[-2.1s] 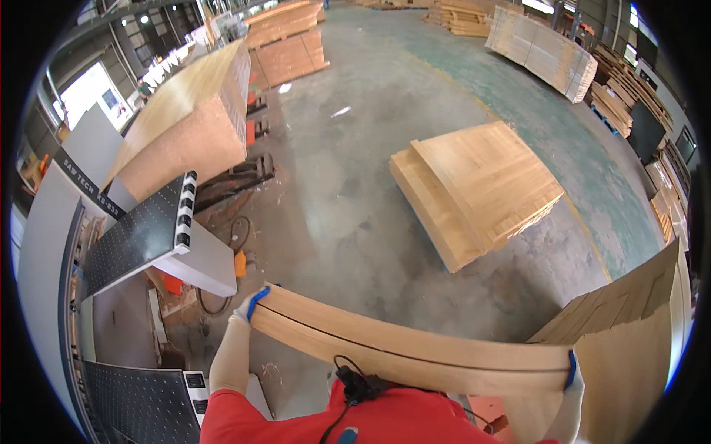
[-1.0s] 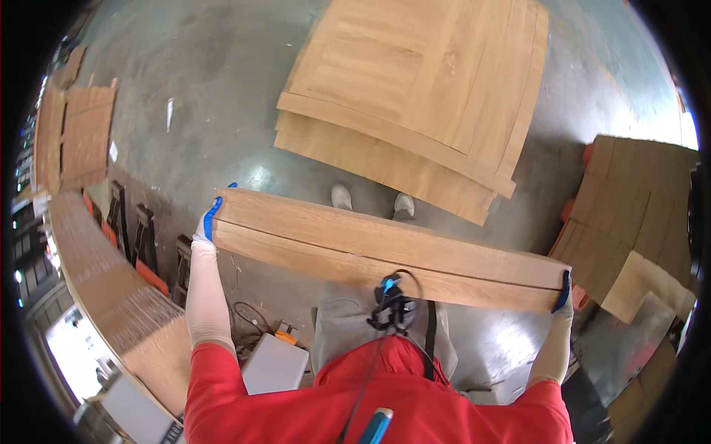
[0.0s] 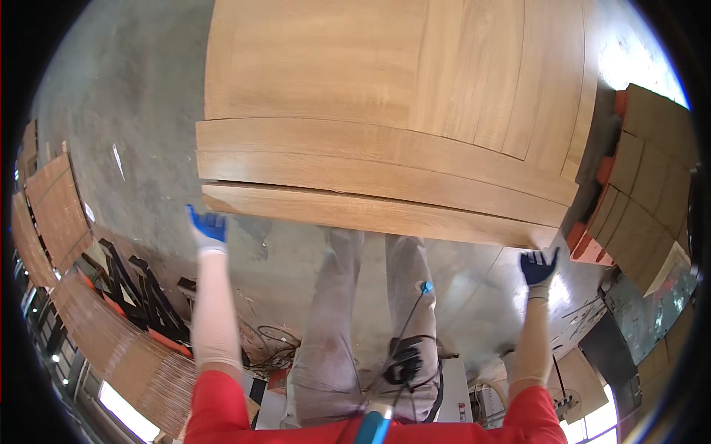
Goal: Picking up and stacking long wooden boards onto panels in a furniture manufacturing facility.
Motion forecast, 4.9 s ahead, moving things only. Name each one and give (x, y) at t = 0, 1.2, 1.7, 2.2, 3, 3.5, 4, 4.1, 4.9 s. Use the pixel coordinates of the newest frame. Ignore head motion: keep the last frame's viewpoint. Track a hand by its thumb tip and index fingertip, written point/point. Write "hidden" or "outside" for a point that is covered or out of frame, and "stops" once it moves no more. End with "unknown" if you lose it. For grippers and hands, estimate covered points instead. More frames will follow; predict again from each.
bundle of long wooden boards: (378, 198) (367, 170) (379, 129) (384, 136) (319, 180) (323, 180) (319, 168) (314, 172) (300, 175)
left hand: (187, 207)/(203, 204) (262, 196)/(265, 188) (273, 188)/(283, 197) (282, 178)/(284, 191) (268, 217)/(275, 195) (282, 199)/(287, 192) (255, 206)/(260, 195) (249, 203)/(252, 195) (242, 195)/(243, 196)
right hand: (560, 249)/(546, 246) (494, 209)/(474, 197) (443, 212)/(446, 194) (469, 193)/(472, 191) (220, 225)/(216, 197) (201, 183)/(210, 168) (210, 143)/(223, 130) (208, 146)/(224, 135) (204, 165)/(214, 154)

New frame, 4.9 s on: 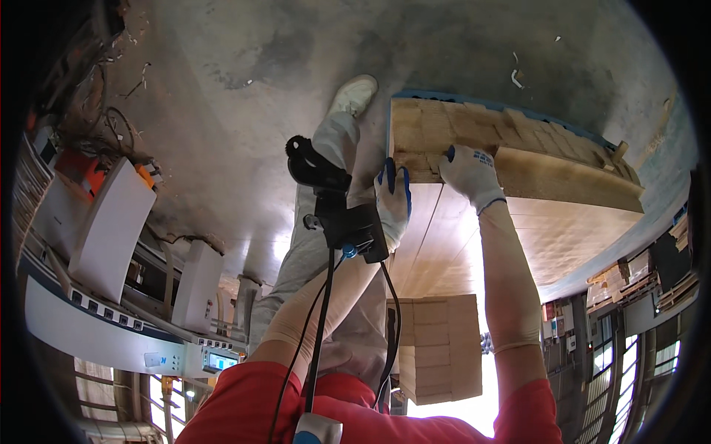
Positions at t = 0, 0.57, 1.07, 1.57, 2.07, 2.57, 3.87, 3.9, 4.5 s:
bundle of long wooden boards: (428, 231) (422, 229) (438, 232) (428, 230) (415, 252) (405, 262) (402, 250) (402, 251) (412, 254)
left hand: (401, 178)/(391, 162) (387, 179)/(388, 168) (391, 178)/(403, 163) (389, 173)/(404, 170) (416, 190)/(431, 184) (421, 246)/(418, 229) (409, 236)/(400, 219) (409, 235)/(400, 219) (421, 234)/(409, 218)
right hand: (448, 157)/(454, 162) (429, 160)/(430, 157) (475, 173)/(479, 155) (456, 269)/(455, 259) (380, 277)/(379, 271) (397, 284)/(391, 268) (401, 279)/(393, 267) (401, 279)/(393, 268) (403, 281)/(388, 264)

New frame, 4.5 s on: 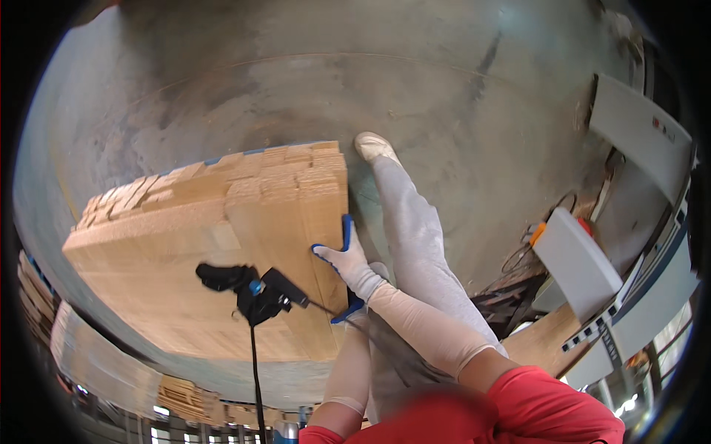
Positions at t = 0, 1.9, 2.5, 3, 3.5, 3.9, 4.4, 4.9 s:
bundle of long wooden boards: (313, 266) (333, 271) (335, 296) (336, 300) (330, 307) (334, 284) stops
left hand: (322, 306)/(329, 284) (342, 311)/(342, 297) (346, 330)/(341, 313) (343, 331)/(340, 313) (337, 336)/(334, 316) (355, 331)/(367, 313) (350, 357)/(360, 359) (406, 364)/(418, 363)
right hand: (316, 249)/(343, 216) (329, 246)/(325, 237) (325, 268)/(322, 257) (325, 269)/(322, 254) (317, 290)/(323, 273) (372, 302)/(375, 281) (471, 286)/(476, 284) (538, 246)/(538, 246)

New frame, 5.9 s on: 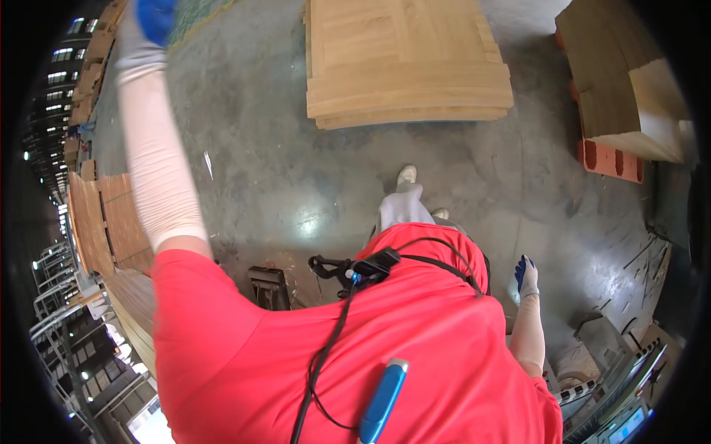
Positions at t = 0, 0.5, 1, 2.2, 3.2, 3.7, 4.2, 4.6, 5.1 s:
bundle of long wooden boards: hidden hidden hidden (634, 378) (634, 378) (631, 384) (625, 375) (635, 360) (637, 351)
left hand: outside (314, 146)/(325, 146) (394, 66)/(406, 64) (658, 250)/(655, 250) (668, 330)/(666, 329) (658, 361)/(657, 360) (650, 355)/(647, 353) (655, 345)/(651, 344) (660, 341)/(655, 342)
right hand: (524, 256)/(521, 257) (489, 222)/(487, 228) (555, 231)/(554, 239) (507, 295)/(504, 291) (615, 378)/(610, 380) (653, 362)/(643, 368) (652, 358)/(644, 362) (654, 346)/(651, 348) (663, 325)/(660, 327)

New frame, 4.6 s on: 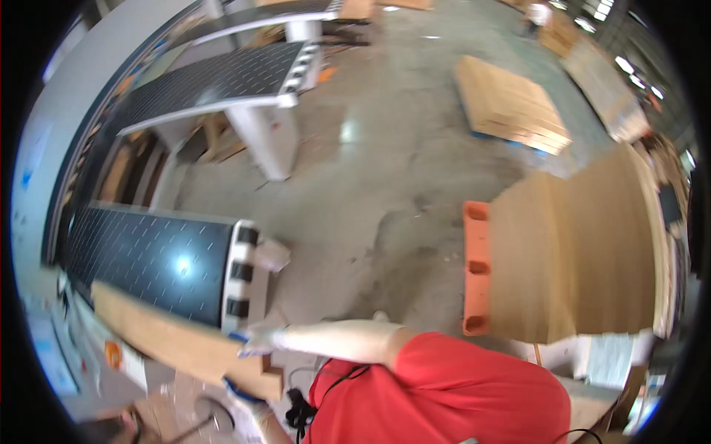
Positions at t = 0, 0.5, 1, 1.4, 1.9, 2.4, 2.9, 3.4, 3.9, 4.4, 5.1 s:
bundle of long wooden boards: (183, 346) (226, 312) (229, 305) (228, 301) (292, 295) (289, 309) (297, 326) (301, 318) (317, 296) (381, 222) (434, 123)
left hand: (228, 364)/(231, 353) (260, 346)/(257, 334) (269, 336)/(263, 325) (277, 334)/(284, 312) (217, 358)/(219, 344) (127, 295)/(128, 290) (135, 293)/(140, 291) (138, 282)/(145, 282) (148, 243)/(158, 244) (217, 145)/(230, 150) (345, 25)/(352, 33)
right hand: (240, 340)/(234, 334) (342, 297)/(318, 310) (330, 319)/(322, 311) (341, 309)/(340, 299) (448, 272)/(437, 271) (452, 279)/(446, 280) (446, 284)/(439, 285) (441, 250)/(432, 256) (455, 223)/(442, 224) (510, 178)/(501, 176) (551, 159)/(544, 155)

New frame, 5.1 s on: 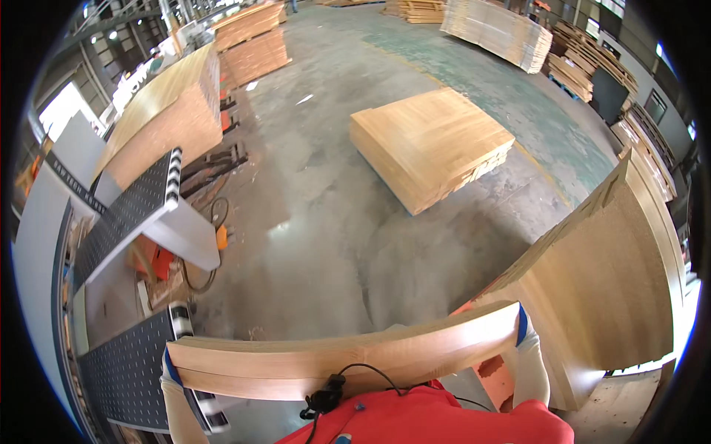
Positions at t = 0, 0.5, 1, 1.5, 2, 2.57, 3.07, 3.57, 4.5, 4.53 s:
bundle of long wooden boards: (350, 361) (350, 217) (350, 147) (359, 103) (366, 87) (365, 91) (380, 112) (394, 128) (384, 154) (386, 144)
left hand: (168, 343)/(182, 341) (195, 214)/(208, 216) (234, 165)/(244, 168) (269, 128)/(277, 132) (280, 102)/(287, 106) (317, 79)/(320, 85) (347, 83)/(349, 89) (361, 91)/(362, 98) (350, 98)/(347, 105) (350, 101)/(348, 109)
right hand: (516, 305)/(505, 301) (494, 201)/(484, 201) (462, 127)/(454, 130) (437, 82)/(431, 87) (442, 79)/(438, 83) (452, 111)/(446, 115) (448, 161)/(442, 162) (458, 186)/(454, 187) (451, 169)/(457, 173) (443, 158)/(451, 159)

